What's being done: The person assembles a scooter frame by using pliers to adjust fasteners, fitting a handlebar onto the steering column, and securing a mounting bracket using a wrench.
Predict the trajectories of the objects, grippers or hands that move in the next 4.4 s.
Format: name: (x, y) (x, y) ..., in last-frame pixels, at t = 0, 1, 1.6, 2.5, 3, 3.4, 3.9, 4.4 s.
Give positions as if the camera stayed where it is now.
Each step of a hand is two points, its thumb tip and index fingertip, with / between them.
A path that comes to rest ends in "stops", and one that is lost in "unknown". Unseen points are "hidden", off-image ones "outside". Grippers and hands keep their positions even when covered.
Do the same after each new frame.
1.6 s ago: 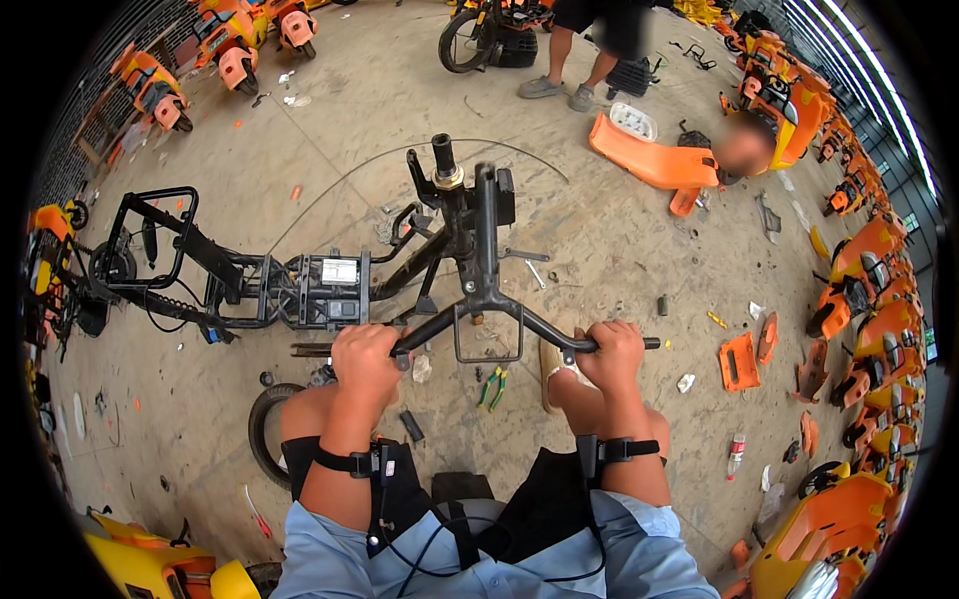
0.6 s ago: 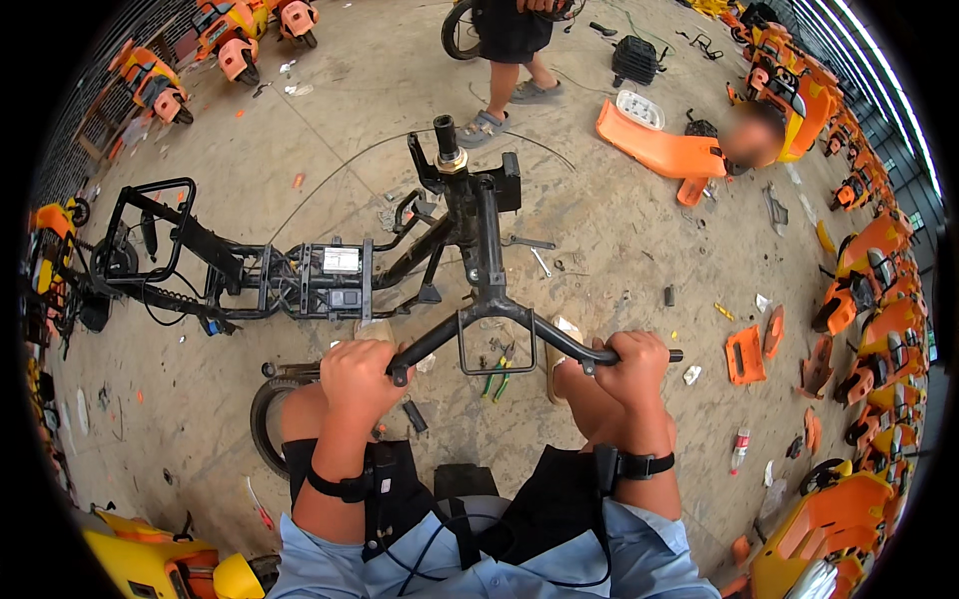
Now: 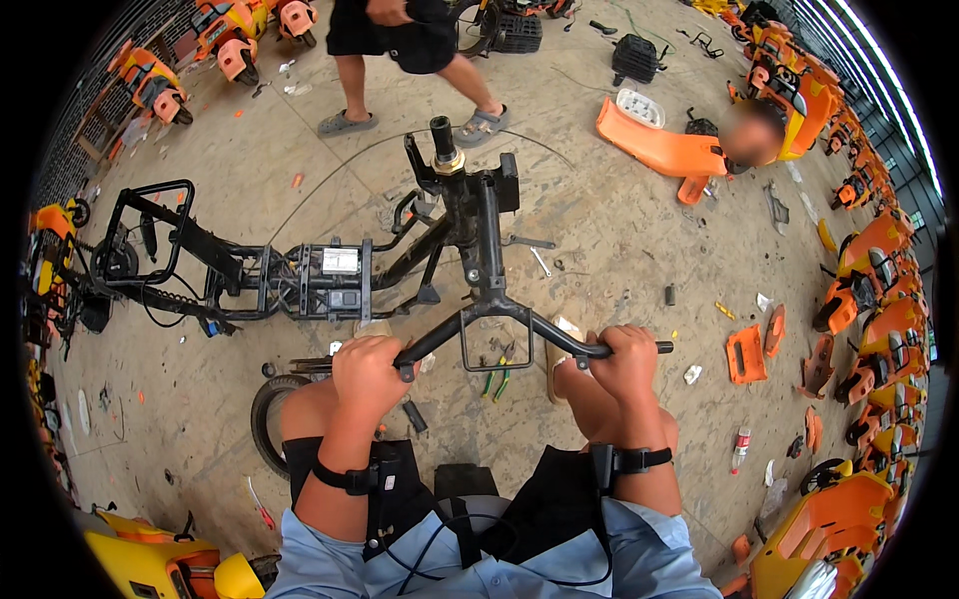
black Y-shaped scooter handlebar: (494, 302) (491, 290) (488, 274) (497, 282) (489, 285) (500, 275) (501, 254) (489, 268)
left hand: (414, 357)/(396, 360) (417, 349)/(398, 349) (412, 334)/(394, 335) (420, 337)/(402, 336) (419, 350)/(399, 351) (427, 353)/(405, 361) (428, 340)/(406, 350) (408, 318)/(393, 315)
right hand: (594, 341)/(607, 349) (589, 327)/(601, 337) (588, 314)/(599, 320) (590, 310)/(603, 325) (595, 311)/(605, 323) (630, 290)/(638, 258) (643, 274)/(645, 245) (573, 319)/(562, 304)

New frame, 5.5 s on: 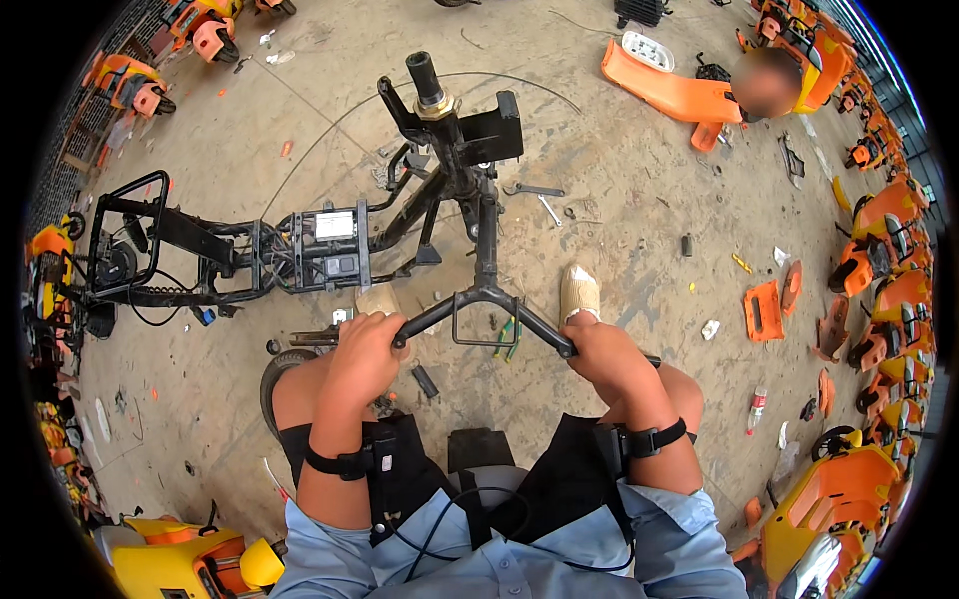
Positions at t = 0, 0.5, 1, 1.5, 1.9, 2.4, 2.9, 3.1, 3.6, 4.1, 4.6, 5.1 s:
black Y-shaped scooter handlebar: (485, 292) (504, 270) (488, 292) (474, 286) (461, 286) (456, 289) (457, 292) (457, 293) (457, 296) (464, 302) (467, 310) (457, 318)
left hand: (402, 344)/(402, 329) (408, 323)/(405, 303) (406, 325)/(397, 311) (398, 333)/(394, 319) (393, 333)/(385, 331) (387, 333)/(378, 330) (378, 336)/(378, 332) (378, 335)/(377, 332) (370, 343)/(373, 332) (394, 338)/(380, 343) (402, 342)/(388, 334) (400, 347)/(392, 330)
right hand: (575, 354)/(565, 345) (610, 322)/(611, 312) (586, 322)/(591, 317) (575, 314)/(573, 307) (565, 323)/(559, 311) (563, 328)/(555, 315) (565, 324)/(563, 323) (566, 326)/(565, 325) (569, 334)/(568, 331) (579, 343)/(578, 343) (570, 342)/(570, 332) (529, 379)/(534, 343)

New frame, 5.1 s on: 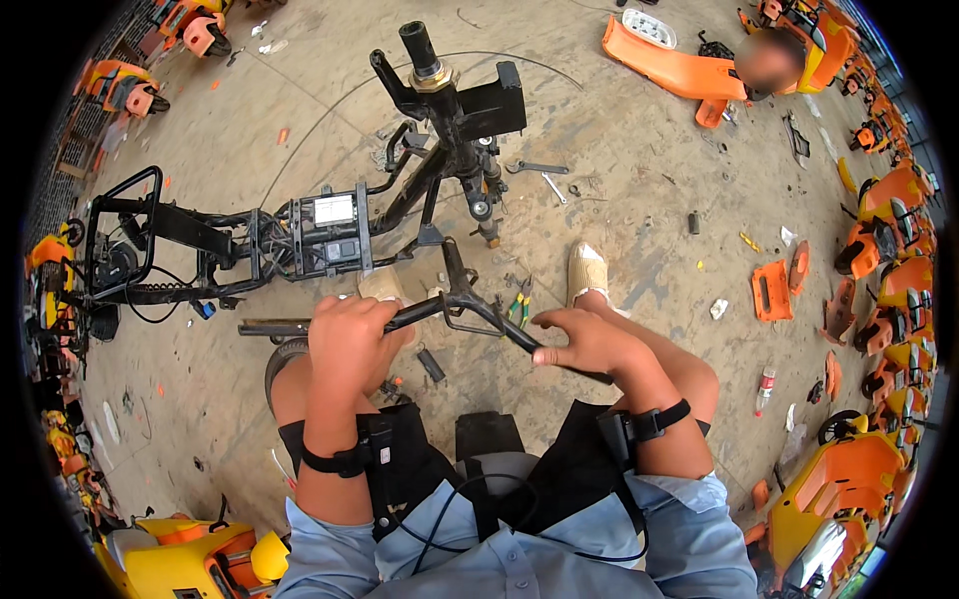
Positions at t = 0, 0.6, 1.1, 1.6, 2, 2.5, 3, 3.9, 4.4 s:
black Y-shaped scooter handlebar: (462, 298) (516, 346) (537, 349) (527, 349) (487, 331) (477, 334) (473, 332) (441, 292) (478, 260)
left hand: (402, 330)/(393, 313) (433, 357)/(446, 343) (442, 362)/(462, 349) (434, 361)/(453, 348) (421, 347)/(428, 338) (420, 344)/(427, 341) (419, 343)/(425, 339) (392, 324)/(382, 308) (392, 324)/(384, 300)
right hand: (537, 360)/(542, 322) (558, 268)/(561, 267) (566, 252)/(561, 252) (573, 248)/(571, 252) (569, 248)/(563, 259) (559, 254)/(564, 258) (573, 253)/(596, 229) (541, 327)/(558, 290) (603, 288)/(619, 290)

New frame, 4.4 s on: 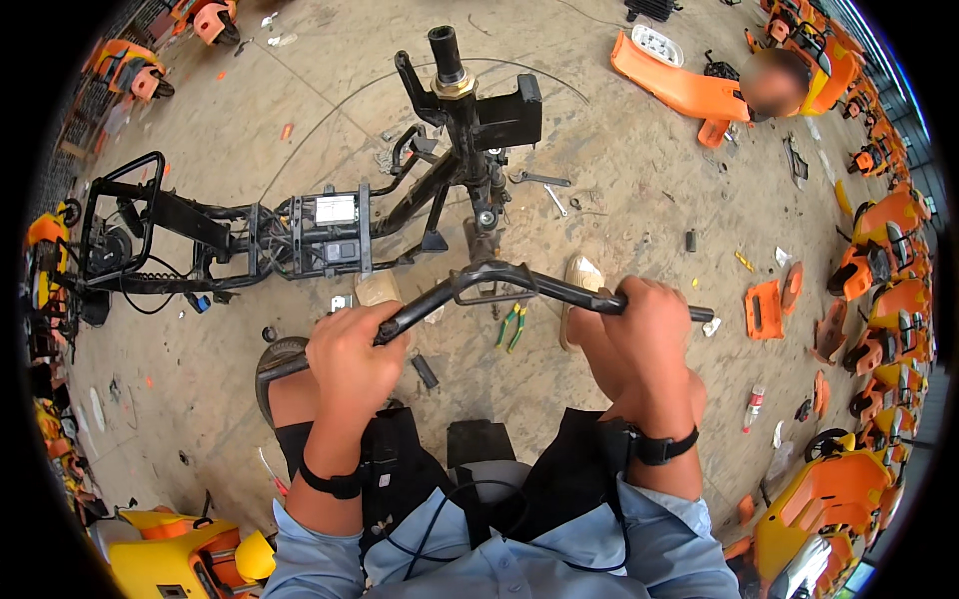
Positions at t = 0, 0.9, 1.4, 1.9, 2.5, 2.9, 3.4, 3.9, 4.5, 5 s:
black Y-shaped scooter handlebar: (489, 271) (507, 255) (557, 252) (557, 258) (576, 260) (572, 247) (574, 246) (569, 199) (551, 199) (547, 200)
left hand: (398, 331)/(392, 306) (413, 318)/(412, 297) (480, 339)/(471, 316) (496, 356)/(478, 350) (541, 372)/(520, 364) (567, 360)/(546, 353) (572, 347)/(552, 336) (525, 302)/(522, 280) (528, 312)/(531, 294) (526, 318)/(529, 298)
right hand: (609, 305)/(623, 308) (634, 286)/(650, 305) (692, 261)/(702, 285) (683, 252)/(694, 263) (663, 244)/(653, 234) (606, 236)/(606, 230) (583, 229)/(589, 222) (571, 177)/(576, 175) (551, 178)/(554, 176) (548, 186)/(552, 184)

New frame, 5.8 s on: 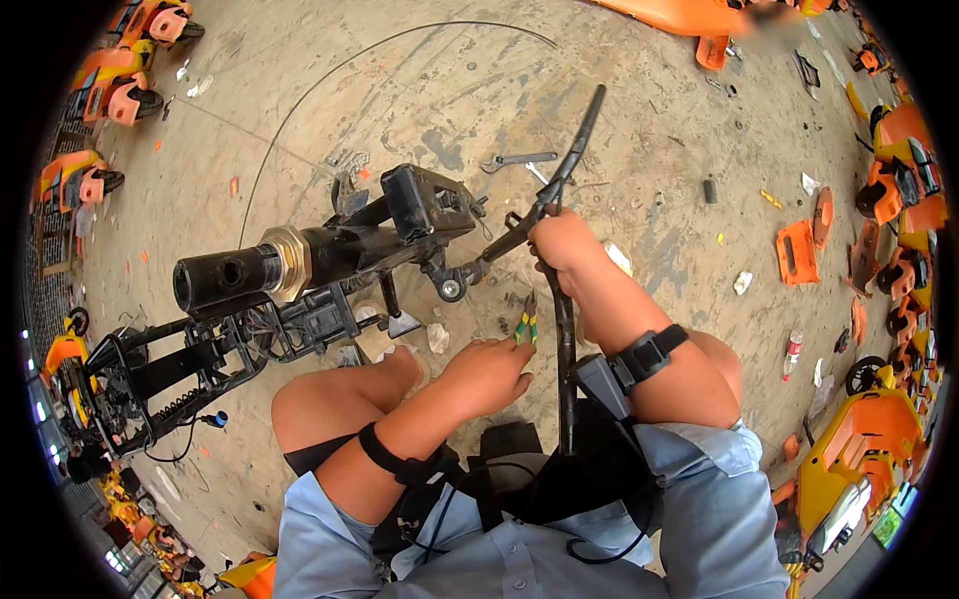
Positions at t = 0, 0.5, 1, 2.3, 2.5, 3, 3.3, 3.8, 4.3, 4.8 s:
black Y-shaped scooter handlebar: (541, 220) (535, 220) (516, 230) (536, 225) (536, 227) (551, 222) (518, 217) (532, 166) (513, 202) (555, 182)
left hand: (527, 378)/(527, 353) (530, 381)/(530, 361) (520, 380)/(524, 366) (518, 376)/(517, 366) (513, 377)/(511, 365) (515, 374)/(512, 360) (516, 377)/(514, 364) (519, 378)/(520, 362) (517, 377)/(520, 359) (498, 390)/(486, 385)
right hand: (530, 233)/(539, 213) (528, 239)/(527, 223) (513, 255)/(511, 232) (523, 243)/(531, 225) (523, 247)/(531, 226) (533, 240)/(539, 227) (513, 241)/(519, 217) (525, 195)/(536, 172) (518, 221)/(518, 202) (545, 199)/(554, 182)

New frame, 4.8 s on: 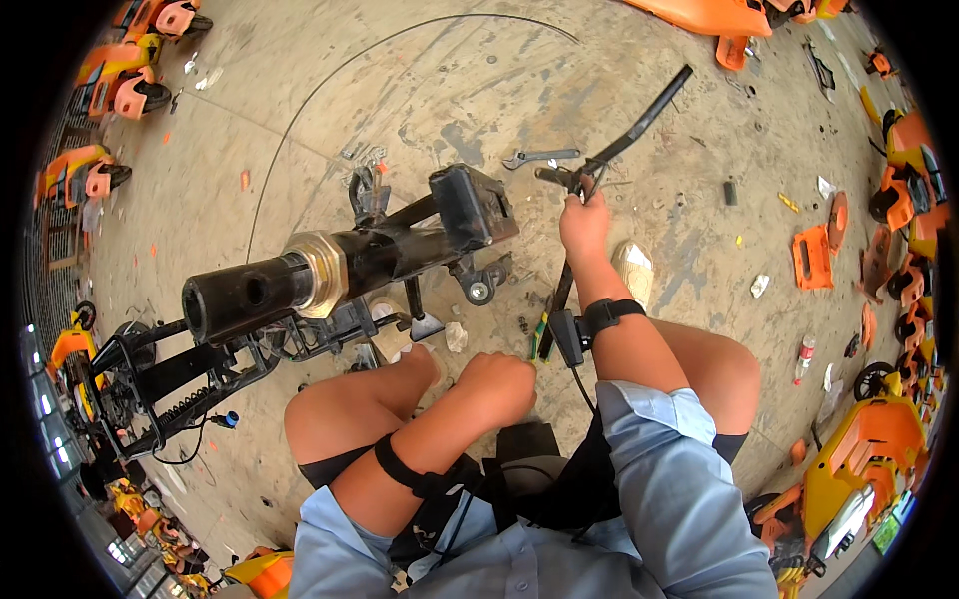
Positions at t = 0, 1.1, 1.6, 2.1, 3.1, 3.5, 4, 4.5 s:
black Y-shaped scooter handlebar: (581, 180) (541, 202) (543, 205) (569, 195) (705, 220) (756, 251) (659, 309) (650, 331)
left hand: (523, 394)/(511, 388) (529, 392)/(519, 387) (528, 393)/(518, 388) (529, 394)/(521, 386) (605, 408)/(590, 380) (607, 463)/(572, 458) (544, 459)/(520, 450) (529, 455)/(508, 447)
right hand: (572, 197)/(581, 179) (539, 218)/(540, 197) (540, 222)/(543, 202) (561, 210)/(569, 190) (717, 290)/(732, 233) (788, 357)/(773, 245) (768, 329)/(690, 277) (730, 344)/(669, 279)

